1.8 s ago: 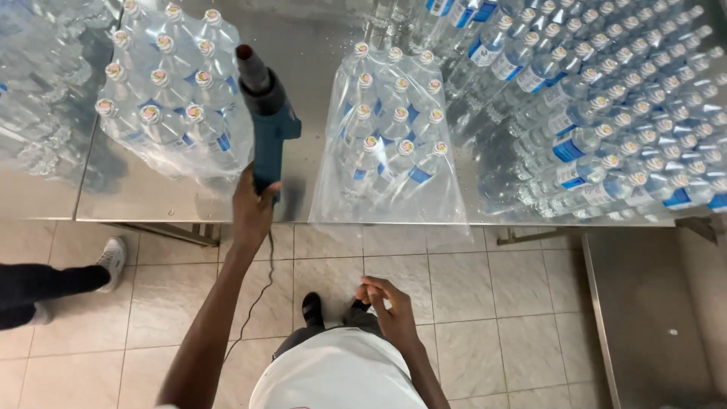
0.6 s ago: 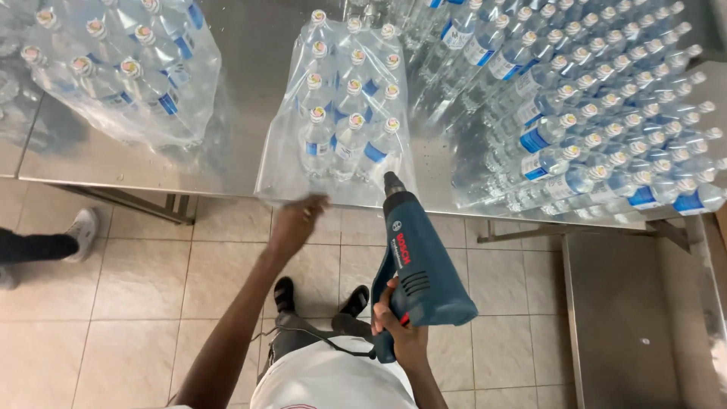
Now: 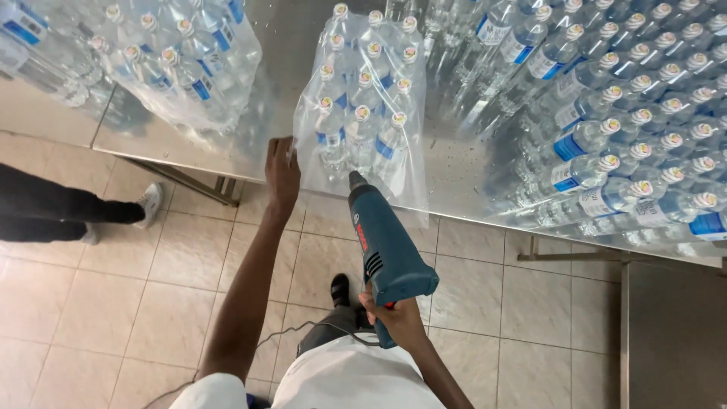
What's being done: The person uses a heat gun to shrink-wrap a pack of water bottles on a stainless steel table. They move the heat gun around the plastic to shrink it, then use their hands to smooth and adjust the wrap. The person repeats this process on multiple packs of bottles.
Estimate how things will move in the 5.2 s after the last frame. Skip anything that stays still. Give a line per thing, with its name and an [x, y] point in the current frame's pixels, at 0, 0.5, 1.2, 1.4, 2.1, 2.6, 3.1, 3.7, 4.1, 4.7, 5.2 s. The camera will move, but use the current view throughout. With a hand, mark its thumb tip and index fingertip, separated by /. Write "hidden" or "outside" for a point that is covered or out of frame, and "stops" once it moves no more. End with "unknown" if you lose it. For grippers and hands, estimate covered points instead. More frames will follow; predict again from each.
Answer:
blue Bosch heat gun: [386, 250] [389, 243] [404, 242] [417, 238] [464, 250] [403, 219] [407, 219] [348, 221] [341, 217] [414, 235] [429, 235]
left hand: [290, 145]/[293, 136] [331, 160]/[331, 157] [346, 150]/[344, 145] [358, 153]/[351, 142] [406, 199]/[406, 189] [341, 158]/[341, 156] [333, 150]/[326, 145] [335, 191]/[332, 188] [332, 182]/[332, 185] [332, 154]/[334, 157] [369, 194]/[327, 178]
right hand: [360, 294]/[365, 294] [359, 291]/[366, 267] [374, 286]/[381, 266] [389, 285]/[394, 263] [416, 307]/[427, 280] [368, 273]/[377, 249] [374, 272]/[382, 249] [335, 266]/[342, 276] [332, 262]/[334, 267] [379, 293]/[388, 266] [396, 285]/[405, 264]

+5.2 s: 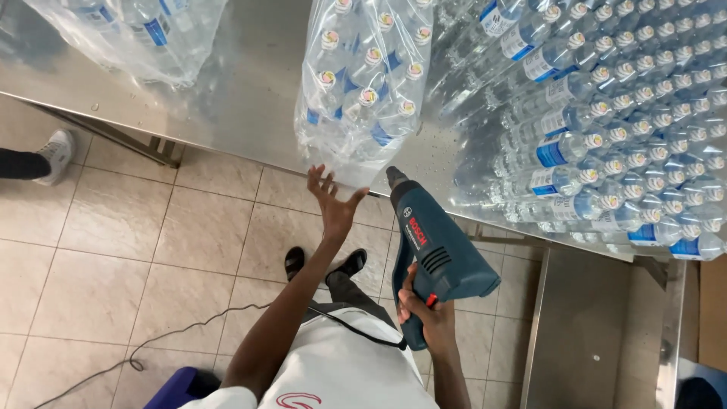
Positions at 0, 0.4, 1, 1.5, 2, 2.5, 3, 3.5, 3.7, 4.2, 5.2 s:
blue Bosch heat gun: [436, 244] [425, 232] [435, 230] [434, 238] [394, 246] [379, 252] [355, 245] [354, 242] [356, 241] [345, 235] [303, 220]
left hand: [364, 187]/[316, 165] [330, 165]/[336, 171] [364, 158]/[362, 156] [331, 155]/[327, 145] [288, 245]/[287, 234] [279, 339]/[289, 313] [277, 325]/[278, 321] [280, 311]/[281, 308] [249, 302]/[248, 302] [219, 302]/[207, 311] [214, 301]/[202, 311]
right hand: [400, 294]/[408, 272] [398, 277]/[401, 258] [411, 273]/[414, 254] [419, 283]/[415, 263] [402, 283]/[378, 285] [337, 295]/[347, 278] [315, 282]/[328, 271] [315, 266]/[327, 266] [319, 267]/[328, 267] [311, 264]/[320, 268] [277, 255]/[290, 243]

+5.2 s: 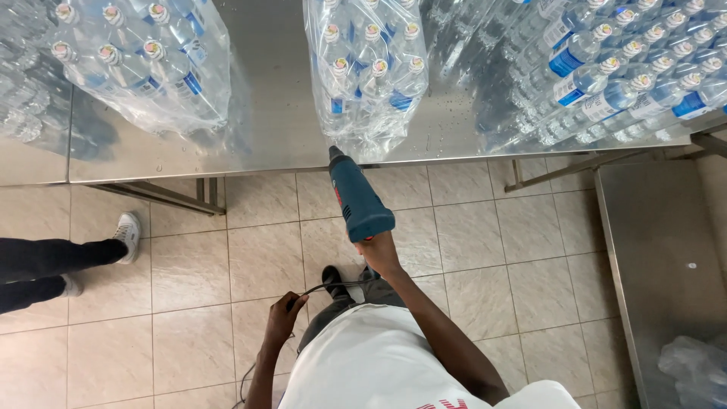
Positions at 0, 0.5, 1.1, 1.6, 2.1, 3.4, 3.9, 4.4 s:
blue Bosch heat gun: [359, 200] [383, 203] [428, 198] [453, 192] [467, 180] [470, 179] [505, 139] [473, 124]
left hand: [307, 297]/[300, 309] [313, 295]/[304, 308] [317, 293]/[308, 304] [318, 289]/[310, 301] [338, 285]/[330, 299] [348, 285]/[342, 297] [341, 278]/[333, 282] [311, 272]/[308, 279]
right hand: [348, 237]/[354, 224] [365, 236]/[373, 239] [401, 224]/[408, 226] [425, 214]/[432, 217] [443, 198]/[454, 203] [445, 212]/[453, 210] [474, 179]/[470, 169] [437, 163]/[437, 153]

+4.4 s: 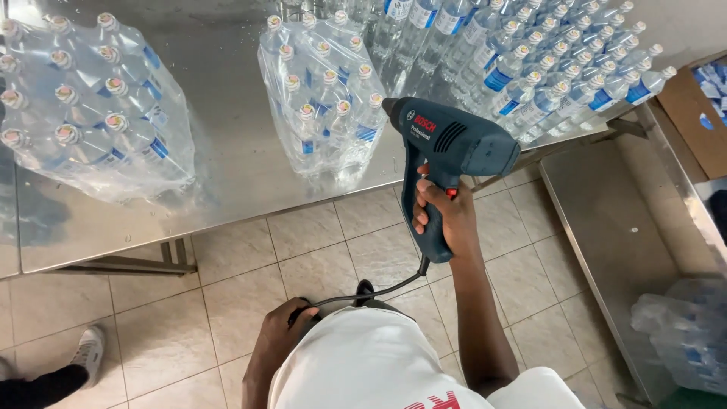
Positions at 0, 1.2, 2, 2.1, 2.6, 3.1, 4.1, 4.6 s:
blue Bosch heat gun: [445, 145] [441, 150] [455, 158] [453, 160] [442, 165] [435, 171] [416, 165] [376, 168]
left hand: [314, 310]/[312, 317] [307, 309]/[304, 318] [320, 307]/[310, 316] [320, 306]/[310, 317] [323, 305]/[313, 316] [324, 304]/[314, 316] [305, 317]/[303, 322] [295, 326]/[292, 332]
right hand: [421, 184]/[419, 175] [414, 186]/[414, 179] [438, 187]/[437, 182] [438, 187]/[437, 183] [428, 189]/[427, 184] [422, 193]/[422, 188] [399, 217]/[399, 206] [362, 220]/[361, 205]

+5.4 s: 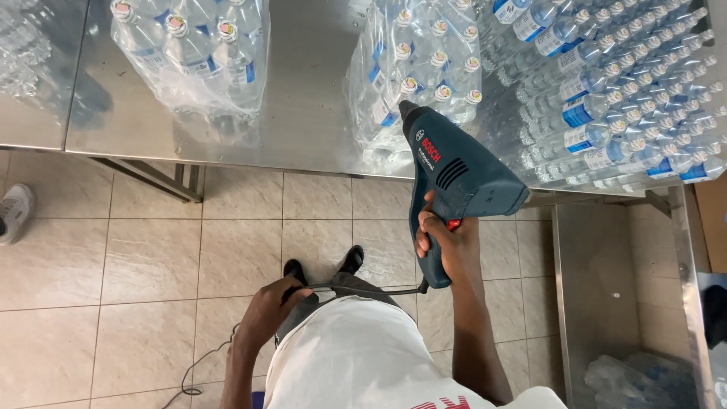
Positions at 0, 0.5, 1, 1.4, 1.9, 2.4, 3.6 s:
blue Bosch heat gun: [454, 170] [450, 179] [464, 186] [438, 181] [423, 181] [407, 184] [380, 202]
left hand: [311, 293]/[303, 297] [306, 295]/[298, 295] [309, 291]/[301, 294] [304, 294]/[297, 295] [300, 296]/[293, 292] [298, 298]/[289, 295] [293, 294]/[286, 300]
right hand: [421, 219]/[425, 202] [419, 225]/[421, 210] [429, 226]/[432, 213] [409, 224]/[412, 210] [400, 227]/[399, 207] [386, 218]/[382, 208] [368, 236]/[371, 255]

